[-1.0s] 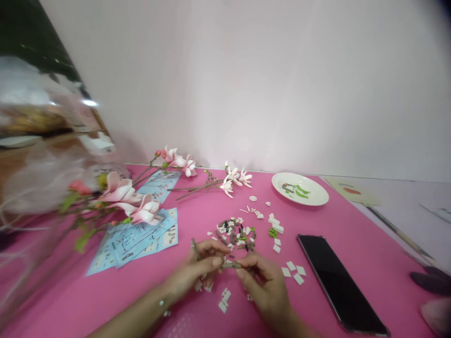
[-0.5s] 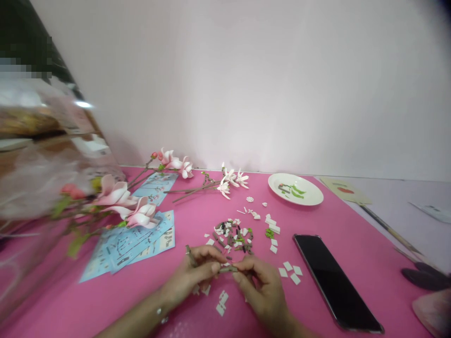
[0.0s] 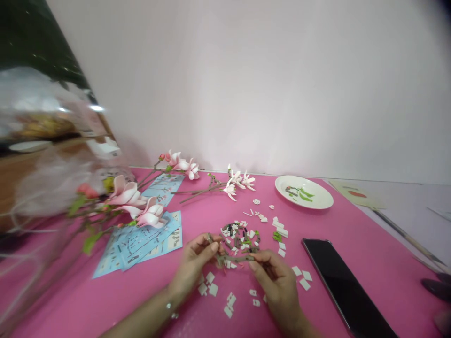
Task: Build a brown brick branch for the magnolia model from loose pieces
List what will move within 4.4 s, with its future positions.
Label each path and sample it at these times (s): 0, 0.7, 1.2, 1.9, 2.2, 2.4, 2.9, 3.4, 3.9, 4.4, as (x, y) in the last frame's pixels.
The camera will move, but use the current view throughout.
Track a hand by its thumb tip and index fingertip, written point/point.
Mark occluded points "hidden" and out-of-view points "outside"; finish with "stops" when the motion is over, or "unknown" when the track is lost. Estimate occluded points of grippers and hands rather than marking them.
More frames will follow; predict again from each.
brown brick branch: (230, 258) (220, 285) (203, 318) (198, 271) (196, 265) (192, 259) (193, 257) (194, 258) (196, 264) (206, 280)
left hand: (219, 243)/(221, 241) (231, 270)/(238, 272) (230, 322)/(233, 318) (217, 251)/(219, 259) (215, 242)/(213, 249) (209, 235)/(206, 243) (208, 234)/(204, 242) (211, 237)/(208, 244) (215, 245)/(211, 255) (225, 262)/(227, 264)
right hand: (251, 261)/(249, 263) (250, 273)/(249, 278) (240, 317)/(241, 317) (248, 296)/(242, 302) (236, 308)/(229, 315) (225, 329)/outside (249, 253)/(247, 257) (247, 247)/(248, 255) (252, 248)/(253, 257) (256, 253)/(248, 252)

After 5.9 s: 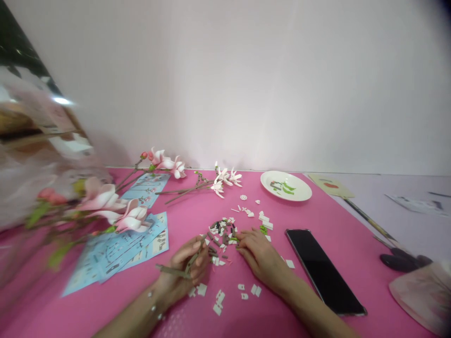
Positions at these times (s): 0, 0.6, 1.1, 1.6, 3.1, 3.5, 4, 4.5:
brown brick branch: (188, 268) (193, 271) (195, 274) (193, 271) (222, 270) (222, 269) (222, 270) (224, 278)
small lime green brick piece: hidden hidden (265, 230) (262, 228) (245, 251) (243, 251) (242, 253) (243, 261)
left hand: (204, 241)/(199, 256) (208, 244)/(207, 250) (210, 248)/(212, 253) (206, 241)/(208, 256) (218, 259)/(214, 261) (219, 259)/(215, 260) (219, 261)/(214, 261) (220, 270)/(219, 266)
right hand: (243, 246)/(239, 252) (245, 244)/(243, 247) (271, 228)/(274, 237) (265, 230)/(267, 235) (244, 252)/(244, 247) (241, 255)/(239, 247) (241, 255)/(242, 255) (240, 264)/(244, 262)

